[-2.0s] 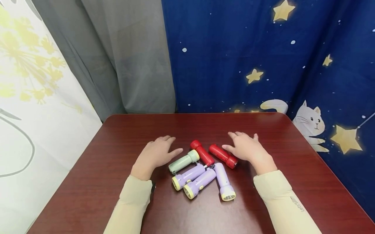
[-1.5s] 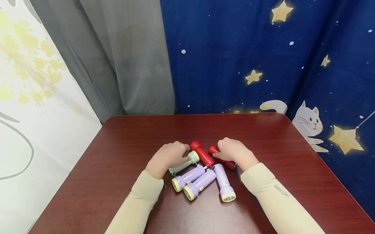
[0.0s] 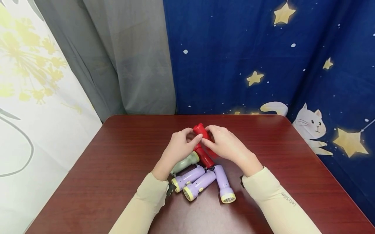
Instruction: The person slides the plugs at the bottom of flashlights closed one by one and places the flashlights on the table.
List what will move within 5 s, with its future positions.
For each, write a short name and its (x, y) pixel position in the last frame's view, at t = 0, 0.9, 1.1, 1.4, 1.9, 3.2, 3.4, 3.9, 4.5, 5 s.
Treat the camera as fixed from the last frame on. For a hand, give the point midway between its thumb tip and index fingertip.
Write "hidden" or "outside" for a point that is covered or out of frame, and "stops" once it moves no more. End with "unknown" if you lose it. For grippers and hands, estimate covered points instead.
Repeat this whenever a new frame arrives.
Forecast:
red flashlight: (204, 138) (200, 131) (199, 131) (199, 132) (199, 133) (198, 135) stops
right hand: (200, 137) (198, 130) (198, 127) (195, 128) (196, 130) (201, 123) (200, 126) (201, 130) stops

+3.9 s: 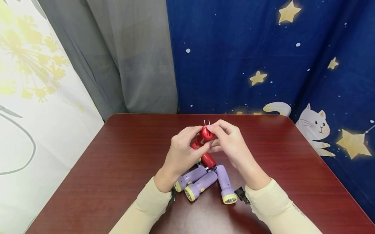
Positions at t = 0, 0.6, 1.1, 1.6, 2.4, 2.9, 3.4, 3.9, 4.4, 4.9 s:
red flashlight: (203, 138) (202, 138) (202, 136) (199, 136) (199, 132) (198, 132) (194, 134) (180, 128) (159, 118) (150, 127)
left hand: (205, 136) (205, 135) (203, 135) (200, 134) (200, 132) (199, 134) (193, 130) (179, 121) (156, 114) (147, 123)
right hand: (204, 129) (205, 130) (204, 131) (202, 131) (196, 129) (198, 126) (198, 130) (198, 142) (203, 154) (209, 164)

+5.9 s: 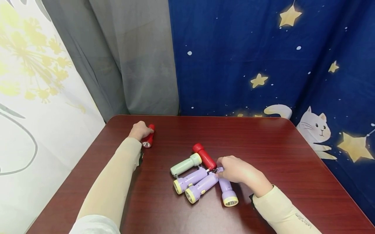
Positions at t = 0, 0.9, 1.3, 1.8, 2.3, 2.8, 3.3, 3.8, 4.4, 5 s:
purple flashlight: (226, 187) (226, 187) (227, 187) (229, 187) (229, 179) (221, 147) (214, 135) (208, 133) stops
left hand: (145, 131) (146, 131) (146, 131) (146, 131) (153, 123) (194, 124) (211, 135) (207, 129) (205, 127) (204, 130)
right hand: (214, 173) (216, 174) (217, 173) (219, 172) (219, 165) (219, 133) (213, 125) (209, 124) (207, 124) (205, 126)

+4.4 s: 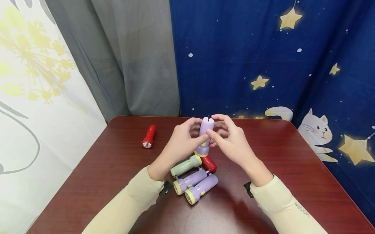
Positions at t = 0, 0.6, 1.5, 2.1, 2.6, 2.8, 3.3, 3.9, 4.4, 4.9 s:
left hand: (203, 129) (203, 132) (204, 134) (204, 134) (204, 134) (204, 133) (206, 133) (209, 133) (209, 135) (206, 133)

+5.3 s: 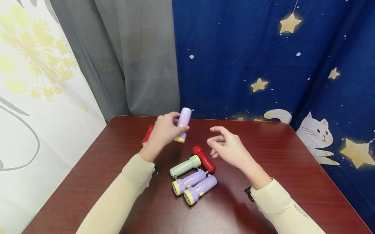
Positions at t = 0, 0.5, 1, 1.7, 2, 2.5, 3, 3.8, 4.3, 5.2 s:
purple flashlight: (183, 125) (166, 128) (165, 135) stops
red flashlight: (204, 159) (204, 159) (204, 159) (204, 159) (204, 159) (203, 159) (200, 156) (211, 136) (212, 132) (219, 136)
left hand: (181, 122) (164, 126) (162, 132) (161, 132) (161, 131) (166, 131) (182, 125) (206, 135) (208, 137) (206, 143)
right hand: (205, 137) (201, 157) (204, 159) (204, 161) (205, 164) (205, 169) (205, 164) (213, 134) (212, 133) (209, 138)

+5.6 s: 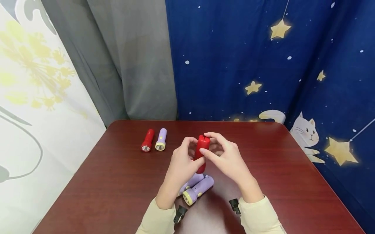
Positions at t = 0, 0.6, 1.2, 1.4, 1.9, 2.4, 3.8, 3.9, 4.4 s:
red flashlight: (201, 153) (202, 154) (201, 155) (200, 154) (200, 151) (200, 150) (198, 144) (197, 142) (194, 140)
left hand: (198, 150) (200, 149) (200, 150) (199, 150) (199, 149) (199, 148) (196, 144) (195, 143) (192, 139)
right hand: (199, 144) (199, 145) (200, 147) (200, 149) (201, 151) (202, 152) (201, 133) (200, 132) (201, 138)

